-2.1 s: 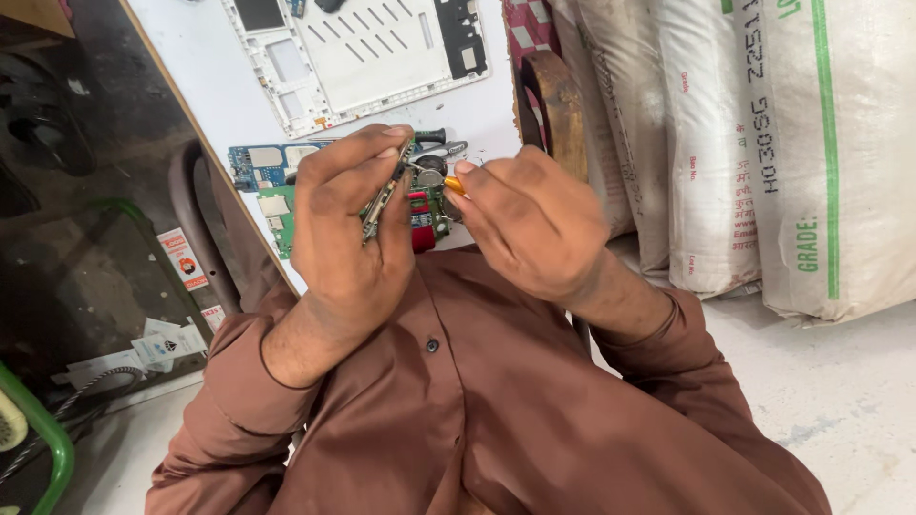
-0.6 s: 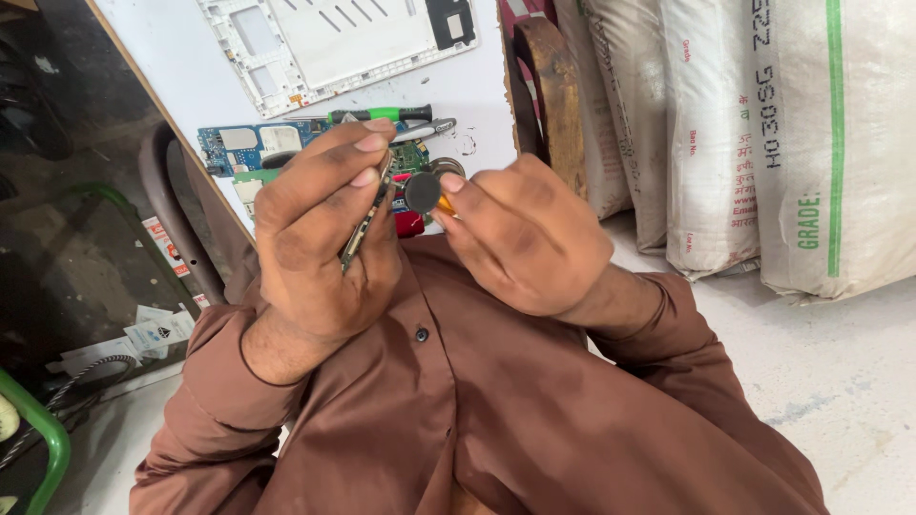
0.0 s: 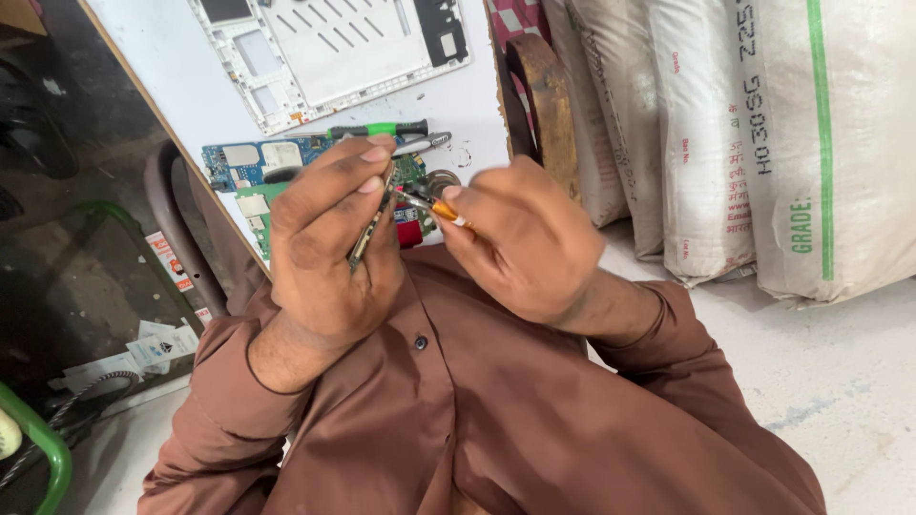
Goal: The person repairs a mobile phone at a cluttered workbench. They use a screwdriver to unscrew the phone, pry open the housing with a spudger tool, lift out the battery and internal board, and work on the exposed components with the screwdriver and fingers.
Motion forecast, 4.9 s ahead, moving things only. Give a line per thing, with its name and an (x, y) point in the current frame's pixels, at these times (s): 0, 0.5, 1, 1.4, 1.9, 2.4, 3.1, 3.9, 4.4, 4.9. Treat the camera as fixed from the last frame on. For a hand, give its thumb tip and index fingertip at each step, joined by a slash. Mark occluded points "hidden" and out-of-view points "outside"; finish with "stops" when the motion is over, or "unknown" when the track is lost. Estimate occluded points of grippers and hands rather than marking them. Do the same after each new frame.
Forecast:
opened gold smartphone: (372, 219) (368, 224) (375, 247) (368, 248) (353, 207) (349, 221) (378, 251) (399, 245) (404, 233) (395, 222)
orange screwdriver with round magnet: (449, 215) (445, 213) (457, 235) (454, 240) (447, 240) (435, 221) (485, 158) (469, 181) (481, 180) (449, 176)
left hand: (391, 185)/(370, 184) (387, 185)/(365, 186) (403, 217)/(334, 209) (397, 224)/(342, 215) (381, 218)/(363, 246) (376, 203)/(318, 186) (406, 251)/(342, 212) (432, 257)/(364, 211) (432, 233)/(369, 191) (396, 198)/(356, 162)
right hand: (431, 214)/(452, 187) (437, 230)/(437, 219) (446, 231)/(465, 211) (442, 243)/(456, 213) (440, 250)/(446, 227) (445, 235)/(434, 231) (476, 222)/(449, 182) (456, 231)/(452, 212) (458, 213)/(456, 202) (426, 231)/(429, 201)

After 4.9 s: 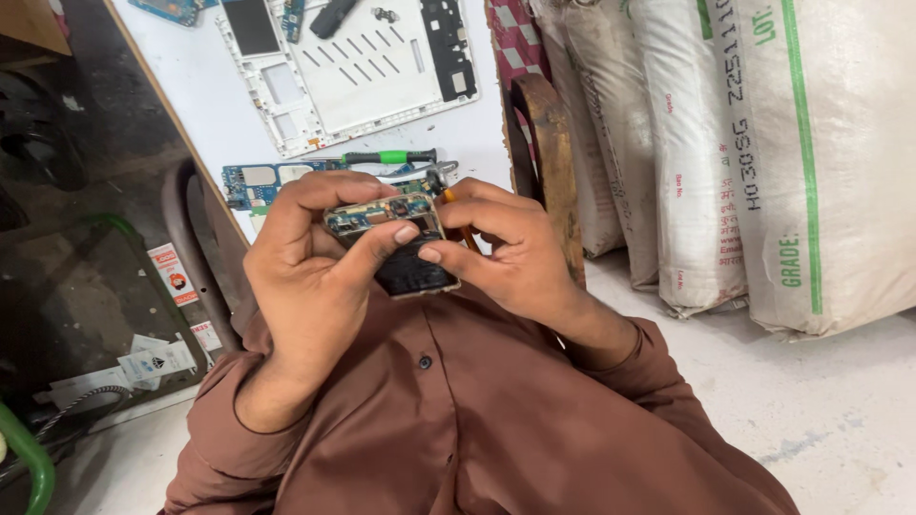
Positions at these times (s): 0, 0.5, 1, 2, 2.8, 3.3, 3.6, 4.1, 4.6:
opened gold smartphone: (399, 246) (409, 259) (406, 264) (407, 242) (420, 247) (422, 255) (431, 280) (424, 274) (417, 258)
orange screwdriver with round magnet: (452, 205) (467, 223) (466, 231) (455, 201) (472, 167) (497, 200) (507, 245) (513, 252) (524, 240)
left hand: (401, 224)/(365, 188) (413, 231)/(397, 197) (413, 235)/(404, 213) (385, 213)/(377, 169) (391, 226)/(400, 177) (389, 261)/(405, 222) (386, 280)/(410, 256) (374, 304)/(414, 279) (377, 284)/(401, 264)
right hand: (428, 256)/(432, 227) (429, 265)/(443, 246) (423, 270)/(443, 253) (442, 230)/(439, 231) (456, 202)/(457, 206) (462, 255)/(472, 227) (455, 291)/(467, 254) (458, 302)/(469, 270) (474, 283)/(475, 255)

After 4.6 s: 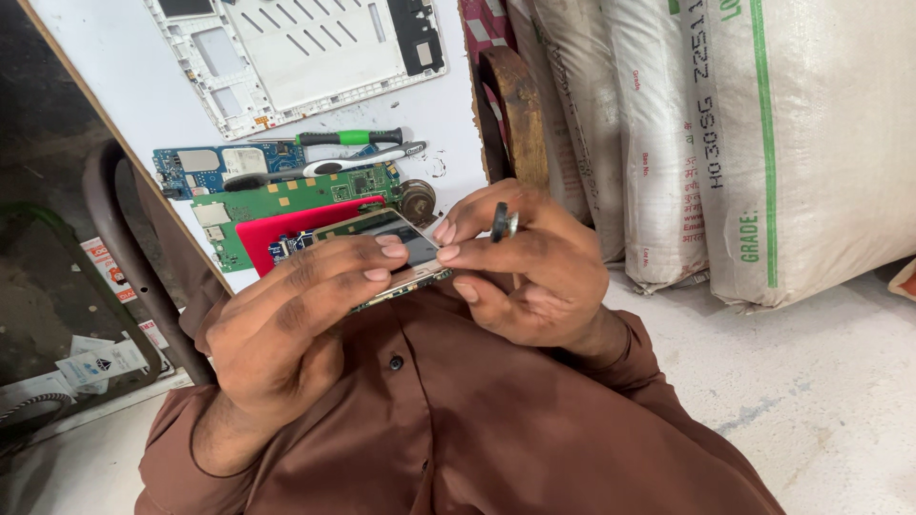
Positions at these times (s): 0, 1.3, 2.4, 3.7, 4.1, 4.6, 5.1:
opened gold smartphone: (389, 255) (394, 264) (398, 288) (392, 281) (406, 298) (368, 282) (367, 278)
orange screwdriver with round magnet: (505, 232) (485, 226) (470, 232) (467, 223) (473, 247) (481, 268) (499, 288)
left hand: (345, 283)/(371, 262) (360, 282)/(392, 257) (424, 298)/(401, 270) (427, 280)/(389, 255) (434, 314)/(397, 299) (410, 340)/(401, 331) (416, 330)/(406, 315)
right hand: (452, 279)/(453, 249) (446, 255)/(448, 239) (447, 276)/(443, 258) (438, 269)/(444, 253) (427, 300)/(438, 277) (431, 327)/(438, 299) (431, 320)/(438, 296)

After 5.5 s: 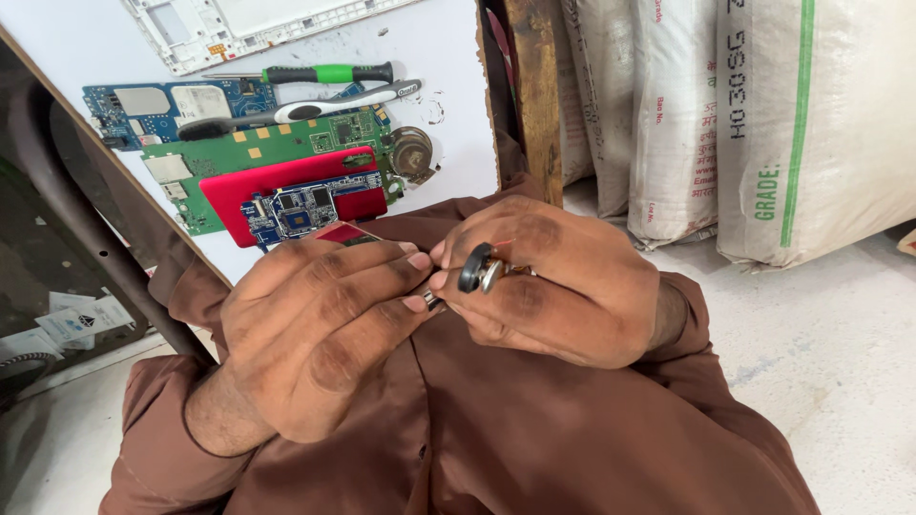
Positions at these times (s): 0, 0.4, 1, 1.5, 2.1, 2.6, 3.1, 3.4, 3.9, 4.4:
opened gold smartphone: (361, 255) (360, 255) (402, 276) (397, 247) (380, 229) (378, 230) (305, 165) (323, 1) outside outside
orange screwdriver with round magnet: (507, 269) (510, 263) (484, 223) (488, 212) (495, 218) (491, 215) (519, 137) (494, 49) (512, 16) (466, 24)
left hand: (421, 304)/(412, 287) (423, 309)/(415, 290) (430, 264)/(402, 252) (419, 265)/(400, 264) (425, 266)/(411, 270) (415, 267)/(405, 270) (338, 120)/(307, 100) outside outside outside
right hand: (443, 301)/(442, 270) (447, 285)/(447, 276) (440, 246)/(444, 239) (435, 265)/(432, 244) (428, 277)/(436, 246) (428, 273)/(435, 242) (505, 169)/(492, 93) (490, 51)/outside (493, 3)/outside outside

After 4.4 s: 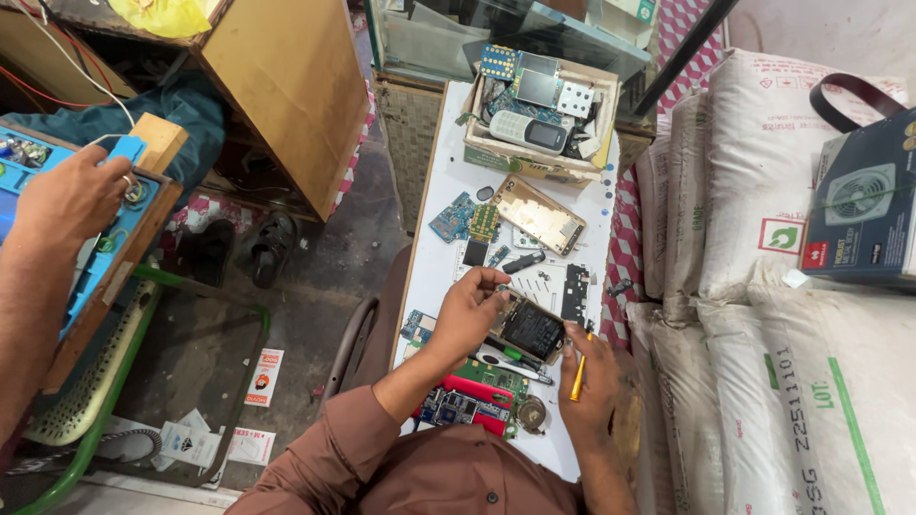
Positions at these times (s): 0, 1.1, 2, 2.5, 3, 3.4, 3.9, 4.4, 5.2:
orange screwdriver with round magnet: (580, 373) (585, 370) (585, 380) (576, 417) (564, 448) (555, 442) (549, 443) (546, 445) (541, 434)
left hand: (509, 294)/(509, 280) (498, 287)/(489, 273) (494, 297)/(483, 280) (505, 351)/(504, 325) (511, 422)/(523, 400) (505, 422)/(510, 407) (501, 424)/(505, 411) (500, 418)/(505, 405) (501, 416)/(510, 403)
right hand: (569, 348)/(572, 328) (576, 350)/(590, 322) (578, 348)/(576, 329) (567, 393)/(559, 368) (550, 422)/(539, 404) (544, 423)/(529, 414) (536, 427)/(519, 417) (527, 428)/(518, 423) (529, 414)/(521, 402)

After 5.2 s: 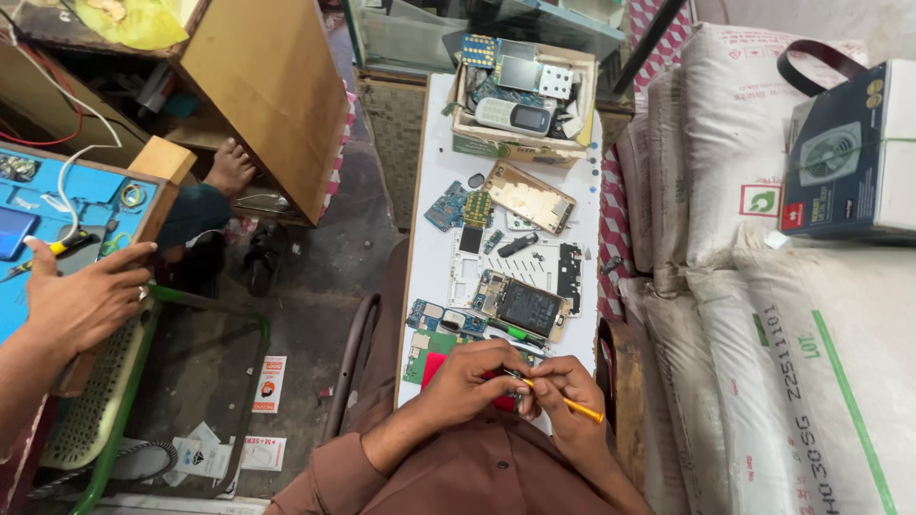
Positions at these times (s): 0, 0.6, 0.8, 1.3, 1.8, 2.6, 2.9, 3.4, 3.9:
orange screwdriver with round magnet: (558, 398) (564, 404) (562, 409) (563, 401) (565, 401) (566, 414) (563, 420) (568, 410) (562, 403)
left hand: (520, 384)/(528, 371) (518, 391)/(524, 378) (520, 393)/(526, 377) (512, 393)/(514, 373) (515, 400)/(511, 382) (525, 413)/(521, 390) (517, 413)/(515, 391) (519, 421)/(531, 390) (513, 419)/(532, 394)
right hand: (545, 382)/(536, 373) (552, 386)/(538, 377) (544, 388)/(532, 372) (555, 406)/(555, 393) (559, 418)/(557, 399) (544, 436)/(554, 406) (532, 437)/(545, 406) (559, 422)/(550, 409) (570, 405)/(549, 405)

